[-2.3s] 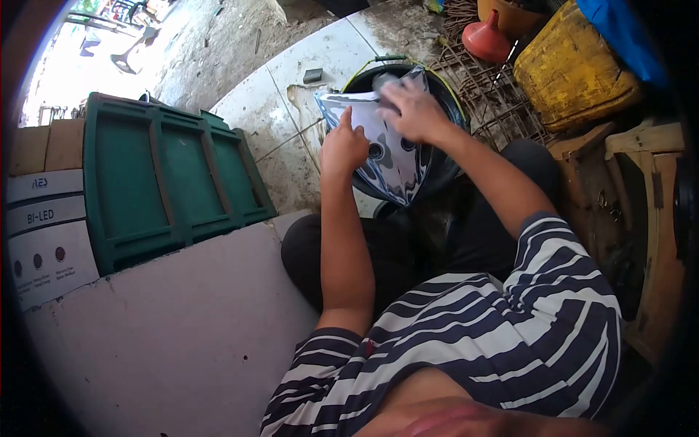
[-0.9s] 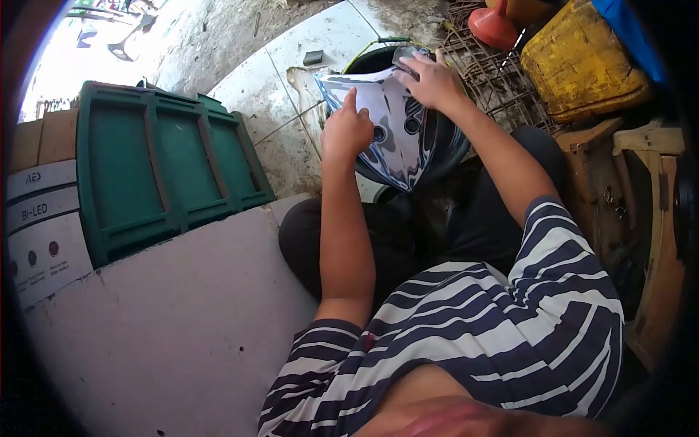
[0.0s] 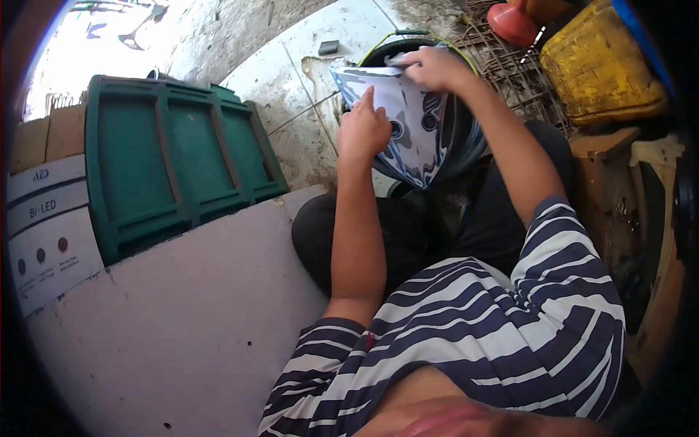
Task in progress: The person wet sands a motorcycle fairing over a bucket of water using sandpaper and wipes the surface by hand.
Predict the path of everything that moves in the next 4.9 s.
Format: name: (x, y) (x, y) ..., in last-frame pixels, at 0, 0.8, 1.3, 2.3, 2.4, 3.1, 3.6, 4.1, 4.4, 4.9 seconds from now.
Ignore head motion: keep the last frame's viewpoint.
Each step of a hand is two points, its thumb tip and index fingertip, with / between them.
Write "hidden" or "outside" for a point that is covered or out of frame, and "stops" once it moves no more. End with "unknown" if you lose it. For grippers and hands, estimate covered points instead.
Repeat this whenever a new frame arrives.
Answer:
small gray piece of sandpaper: (398, 61) (379, 67) (359, 69) (364, 68) (356, 70) (354, 68) (375, 66) (358, 68) (366, 65) (353, 69)
left hand: (381, 111)/(367, 90) (384, 125)/(371, 100) (389, 128)/(374, 99) (389, 130)/(374, 97) (389, 133)/(374, 100) (389, 129)/(373, 99) (381, 121)/(366, 100) (370, 115)/(361, 102) stops
right hand: (411, 72)/(397, 67) (398, 72)/(384, 72) (379, 80)/(365, 77) (357, 87)/(372, 78) (352, 89)/(365, 81) (351, 80)/(364, 78) (378, 69)/(385, 72) (354, 79)/(368, 76) (359, 78)/(373, 82) (351, 81)/(362, 69)

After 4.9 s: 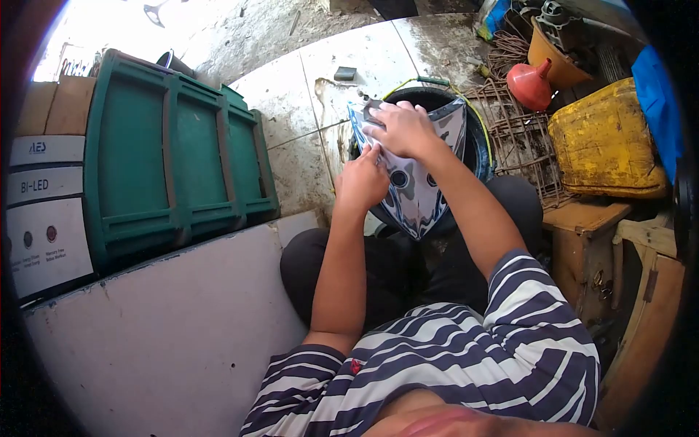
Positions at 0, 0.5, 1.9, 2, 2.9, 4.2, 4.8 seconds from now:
small gray piece of sandpaper: (371, 110) (388, 110) (385, 112) (380, 111) (379, 110) (376, 113) (394, 113)
right hand: (367, 123)/(379, 111) (376, 132)/(385, 122) (377, 126)/(384, 119) (373, 125)/(381, 119) (374, 122)/(383, 117) (366, 115)/(378, 115) (383, 99)/(402, 120)

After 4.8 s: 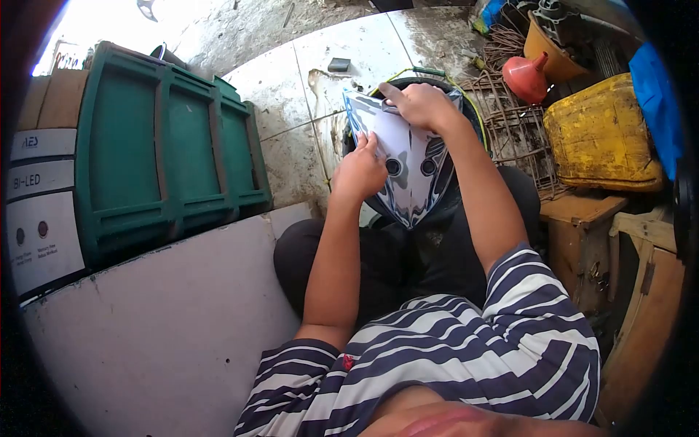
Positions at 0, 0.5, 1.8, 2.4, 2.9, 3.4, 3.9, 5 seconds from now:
small gray piece of sandpaper: (389, 102) (377, 102) (401, 144) (391, 170) (393, 137) (396, 119) (381, 163) (386, 114)
left hand: (380, 157)/(367, 133) (381, 157)/(369, 133) (362, 173)/(373, 132) (352, 144)/(356, 118) (359, 140)/(357, 113) (349, 139)/(355, 117) (354, 137)/(357, 118) (346, 140)/(351, 122)
right hand: (378, 88)/(396, 109) (370, 99)/(390, 111) (407, 181)/(398, 150) (405, 222)/(390, 183) (400, 171)/(389, 147) (406, 145)/(395, 124) (389, 198)/(375, 170) (382, 156)/(382, 124)

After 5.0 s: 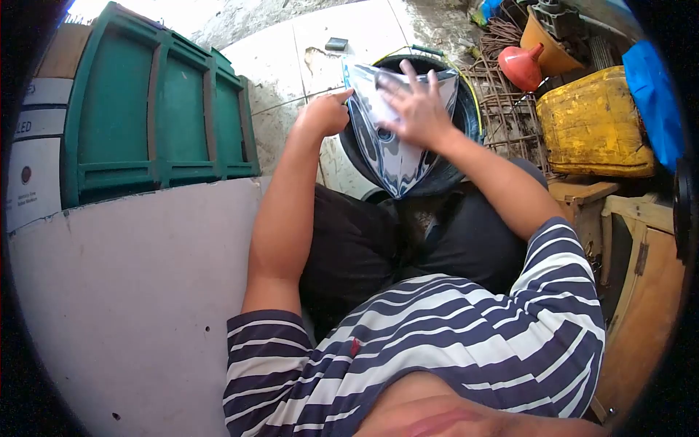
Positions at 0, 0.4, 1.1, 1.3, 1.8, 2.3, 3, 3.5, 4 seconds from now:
small gray piece of sandpaper: (384, 83) (372, 100) (386, 79) (372, 100) (382, 81) (381, 83) (385, 82) (382, 94) (374, 119)
right hand: (379, 123)/(380, 92) (373, 138)/(369, 107) (377, 116)/(382, 84) (372, 135)/(370, 104) (375, 125)/(376, 92) (377, 120)/(378, 88) (380, 125)/(380, 94) (381, 131)/(381, 98) (378, 158)/(371, 124)

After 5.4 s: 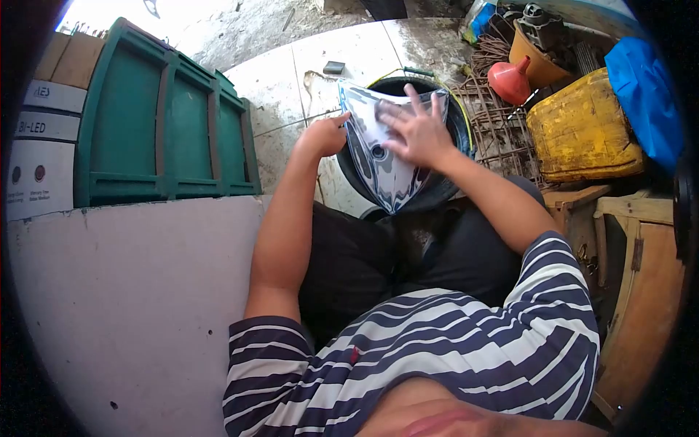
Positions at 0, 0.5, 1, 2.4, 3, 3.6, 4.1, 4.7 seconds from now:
small gray piece of sandpaper: (384, 110) (374, 128) (384, 111) (399, 128) (389, 112) (389, 114) (384, 114) (387, 108)
right hand: (384, 145)/(383, 114) (379, 162)/(374, 130) (380, 148)/(379, 120) (394, 164)/(391, 133) (384, 155)/(382, 120) (378, 162)/(378, 128) (378, 151)/(381, 114) (382, 144)/(386, 110)

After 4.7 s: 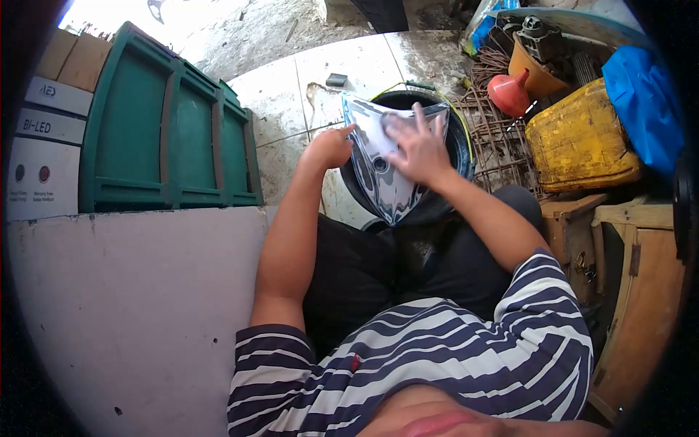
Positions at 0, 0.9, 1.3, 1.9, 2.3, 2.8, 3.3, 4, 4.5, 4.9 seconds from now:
small gray piece of sandpaper: (390, 122) (379, 141) (391, 124) (388, 126) (389, 126) (378, 151) (381, 140) (391, 125) (380, 150) (389, 127)
right hand: (385, 158)/(389, 124) (382, 177)/(377, 146) (385, 165)/(382, 133) (387, 161)/(385, 131) (384, 166)/(380, 135) (380, 185)/(374, 155) (384, 182)/(377, 147) (387, 163)/(388, 129) (379, 184)/(376, 149) (384, 169)/(385, 133)

